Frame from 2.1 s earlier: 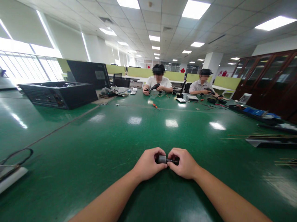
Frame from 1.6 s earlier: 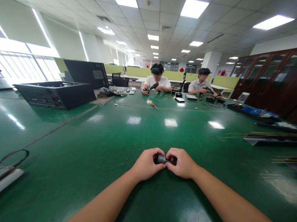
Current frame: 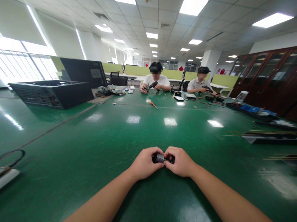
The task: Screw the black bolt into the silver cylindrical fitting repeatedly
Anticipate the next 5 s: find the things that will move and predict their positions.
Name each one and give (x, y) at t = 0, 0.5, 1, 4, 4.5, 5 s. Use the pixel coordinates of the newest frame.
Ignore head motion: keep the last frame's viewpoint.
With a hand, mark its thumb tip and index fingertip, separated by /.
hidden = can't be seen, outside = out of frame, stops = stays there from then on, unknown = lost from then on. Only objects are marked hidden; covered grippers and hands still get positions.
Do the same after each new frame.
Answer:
silver cylindrical fitting with black bolt: (160, 158) (160, 158) (160, 158) outside (61, 201) (84, 182)
right hand: (166, 163)/(166, 161) (167, 163)/(166, 161) (167, 163)/(167, 160) (173, 159)/(171, 165) (179, 157)/(176, 155) (177, 160)/(175, 155)

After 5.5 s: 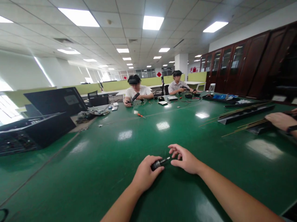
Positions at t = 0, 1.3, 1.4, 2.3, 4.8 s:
right hand: (172, 163)/(169, 149) (170, 169)/(167, 166) (170, 169)/(168, 166) (173, 166)/(170, 164) (169, 180)/(163, 178)

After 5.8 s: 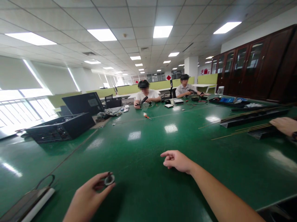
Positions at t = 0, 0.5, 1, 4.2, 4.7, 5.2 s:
silver cylindrical fitting with black bolt: (109, 179) (158, 164) (159, 165) (74, 208) (87, 197) (96, 188)
left hand: (121, 179)/(120, 171) (159, 168)/(160, 161) (160, 168)/(163, 160) unknown
right hand: (164, 165)/(160, 157) (168, 166)/(163, 154) (166, 165)/(164, 164) stops

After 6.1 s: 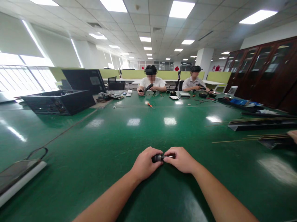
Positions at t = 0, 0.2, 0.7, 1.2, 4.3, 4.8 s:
silver cylindrical fitting with black bolt: (159, 158) (159, 157) (156, 154) (154, 153) hidden (160, 153)
left hand: (162, 163)/(164, 156) (161, 161)/(164, 153) (158, 158)/(161, 151) (156, 156)/(158, 149) unknown
right hand: (165, 160)/(163, 159) (166, 158)/(164, 157) (168, 156)/(166, 155) (172, 155)/(171, 154) (163, 164)/(160, 159) (172, 160)/(167, 149)

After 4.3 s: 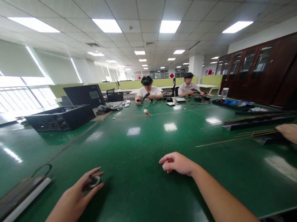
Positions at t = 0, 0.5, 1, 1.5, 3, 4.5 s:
silver cylindrical fitting with black bolt: hidden (160, 158) (160, 160) (161, 160) (161, 159) (58, 210)
right hand: (163, 169)/(160, 164) (172, 165)/(166, 154) (167, 164)/(163, 159) (167, 163)/(165, 161) (170, 163)/(169, 161) (164, 179)/(160, 173)

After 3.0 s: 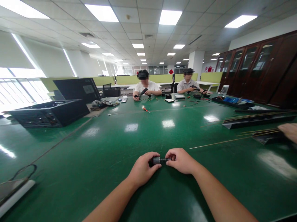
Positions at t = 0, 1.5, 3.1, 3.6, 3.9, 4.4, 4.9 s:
silver cylindrical fitting with black bolt: (157, 160) outside outside (100, 185) (124, 172) (149, 157) (153, 164)
left hand: (159, 165)/(160, 157) (116, 209)/(119, 187) unknown
right hand: (168, 163)/(166, 161) (160, 182)/(157, 175) (161, 189)/(154, 176) (161, 190)/(154, 176) (160, 190)/(153, 176) (167, 162)/(162, 152) (162, 166)/(160, 162)

